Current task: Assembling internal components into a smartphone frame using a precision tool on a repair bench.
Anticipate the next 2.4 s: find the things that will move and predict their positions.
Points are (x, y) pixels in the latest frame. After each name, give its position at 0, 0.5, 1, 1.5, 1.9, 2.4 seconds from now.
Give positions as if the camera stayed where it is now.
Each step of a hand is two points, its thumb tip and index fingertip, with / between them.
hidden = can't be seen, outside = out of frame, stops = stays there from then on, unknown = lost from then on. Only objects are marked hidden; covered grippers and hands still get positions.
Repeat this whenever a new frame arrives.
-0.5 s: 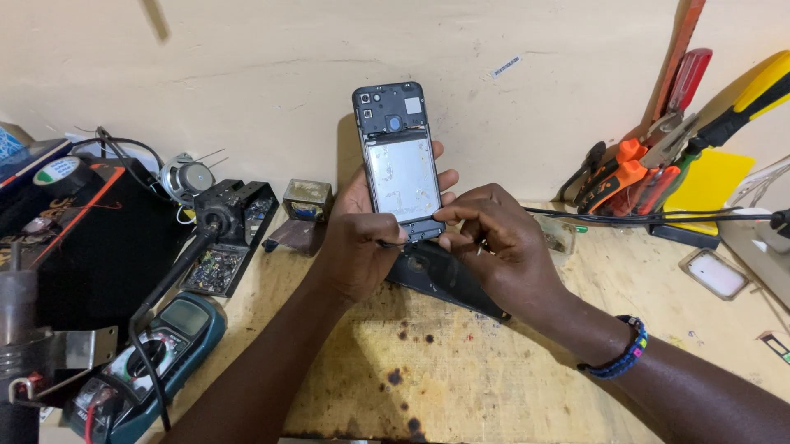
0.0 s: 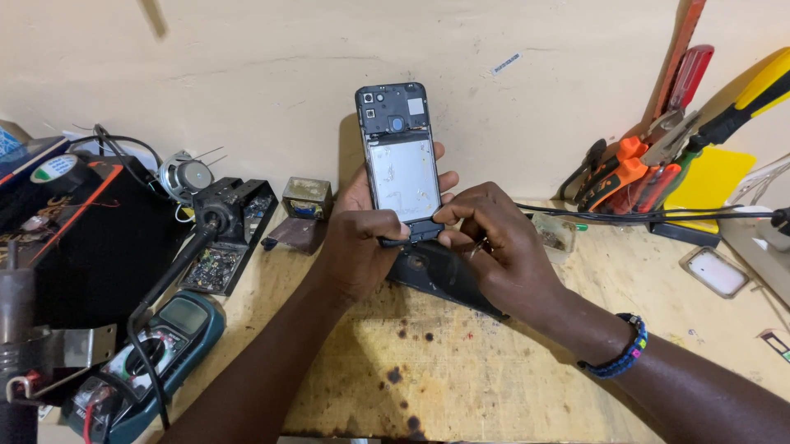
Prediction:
opened smartphone frame: (400, 164) (401, 162) (402, 166) (386, 165) (376, 166) (347, 166)
small black speaker module: (417, 233) (411, 235) (412, 237) (455, 178) (453, 217) (452, 231)
metal tweezers: (475, 249) (469, 256) (454, 263) (455, 222) (455, 198) (454, 222)
left hand: (401, 235)/(422, 143) (405, 223)/(422, 140) (405, 213)/(423, 144) (402, 198)/(408, 144) (397, 197)/(397, 148) (372, 192)/(363, 141)
right hand: (445, 234)/(438, 220) (443, 240)/(438, 222) (441, 246)/(432, 226) (481, 188)/(483, 188) (476, 215)/(470, 216) (471, 229)/(472, 224)

